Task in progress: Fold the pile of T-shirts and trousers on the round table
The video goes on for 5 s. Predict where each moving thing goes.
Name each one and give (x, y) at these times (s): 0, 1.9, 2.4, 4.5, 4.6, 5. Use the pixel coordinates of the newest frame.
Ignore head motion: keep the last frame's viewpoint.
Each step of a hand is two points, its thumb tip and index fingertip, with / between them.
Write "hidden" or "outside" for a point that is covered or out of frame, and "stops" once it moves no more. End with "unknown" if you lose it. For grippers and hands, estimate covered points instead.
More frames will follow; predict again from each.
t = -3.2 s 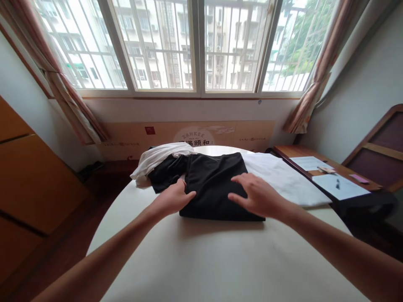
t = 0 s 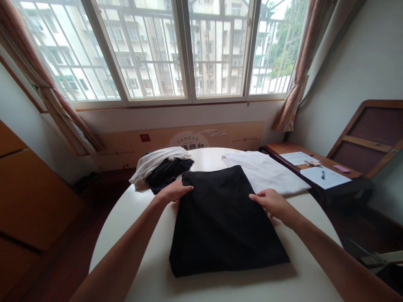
black trousers: (222, 220) (266, 169) (263, 172) (276, 168) stops
white T-shirt: (156, 160) (156, 160) (156, 160) (188, 160) (193, 165) (207, 193)
left hand: (195, 189)/(187, 190) (260, 177)/(253, 182) unknown
right hand: (245, 196)/(253, 205) (277, 163)/(284, 165) (279, 166)/(284, 159) (234, 175)/(229, 173) (249, 164)/(239, 163) (268, 155)/(253, 161)

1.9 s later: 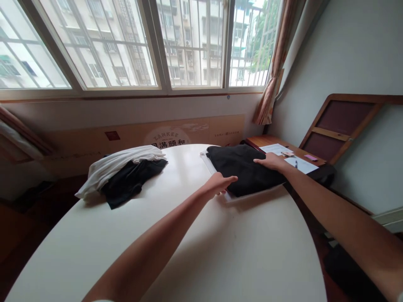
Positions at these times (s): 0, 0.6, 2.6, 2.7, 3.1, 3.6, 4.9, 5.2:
black trousers: (242, 169) (241, 172) (235, 197) (235, 197) (235, 197) (235, 197) (215, 205) (191, 229)
white T-shirt: (117, 164) (117, 164) (154, 166) (157, 173) (179, 203) (178, 202) (138, 190) (139, 192)
right hand: (254, 160)/(261, 162) (257, 164)/(262, 156) (202, 185)/(199, 180) (221, 168)/(212, 167) (243, 154)/(229, 161) (213, 175)/(215, 176) (206, 183)/(213, 191) (191, 204)/(193, 206)

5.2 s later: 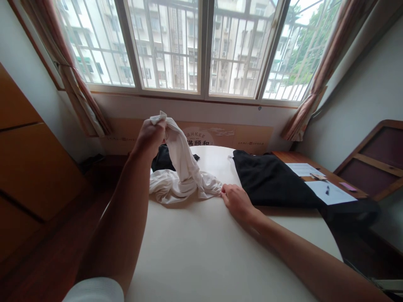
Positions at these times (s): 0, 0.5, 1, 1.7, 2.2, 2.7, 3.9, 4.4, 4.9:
white T-shirt: (183, 172) (183, 171) (205, 165) (211, 177) (216, 182) (220, 217) (217, 229) (214, 207) (210, 206)
left hand: (168, 119)/(165, 124) (167, 122)/(166, 125) (151, 124)/(151, 125) (168, 137)/(169, 132) (209, 172)/(197, 181) (161, 267)/(146, 272) (188, 181)/(183, 181) (182, 143)/(182, 145) (179, 154)/(177, 153)
right hand: (223, 192)/(223, 195) (216, 199)/(216, 205) (295, 160)/(294, 164) (237, 183)/(234, 190) (224, 205)/(230, 212) (314, 242)/(324, 261) (259, 184)/(262, 185) (252, 155)/(252, 161) (239, 161)/(240, 154)

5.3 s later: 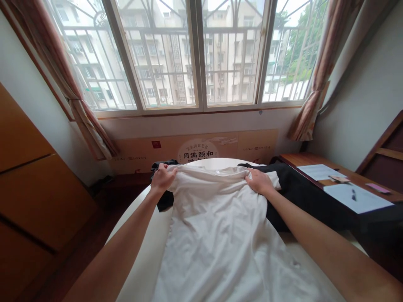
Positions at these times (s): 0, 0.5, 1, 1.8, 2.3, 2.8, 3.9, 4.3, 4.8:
white T-shirt: (220, 231) (219, 230) (219, 226) (217, 225) (215, 228) (214, 224) (215, 225) (220, 233) (218, 241)
left hand: (176, 169)/(170, 169) (168, 180)/(169, 179) (160, 179)/(163, 179) (150, 177)/(152, 177) (157, 177)/(156, 176) (159, 169)/(158, 168) (190, 180)/(192, 181) outside/(197, 264) outside/(182, 292)
right hand: (246, 176)/(248, 169) (246, 176)/(248, 169) (247, 176)/(248, 168) (247, 175)/(250, 167) (248, 173)/(255, 166) (258, 167)/(258, 165) unknown

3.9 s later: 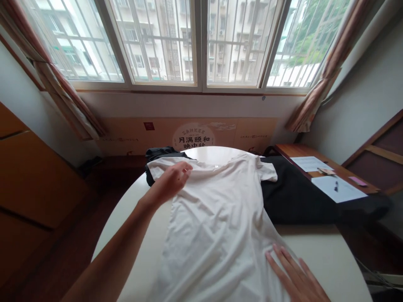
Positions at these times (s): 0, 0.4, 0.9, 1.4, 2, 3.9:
white T-shirt: (217, 222) (221, 229) (218, 236) (219, 238) (217, 230) (218, 224)
left hand: (191, 175)/(193, 176) outside/(200, 262) outside/(186, 288) outside/(187, 261) (172, 162)/(175, 154) (168, 161)/(167, 161)

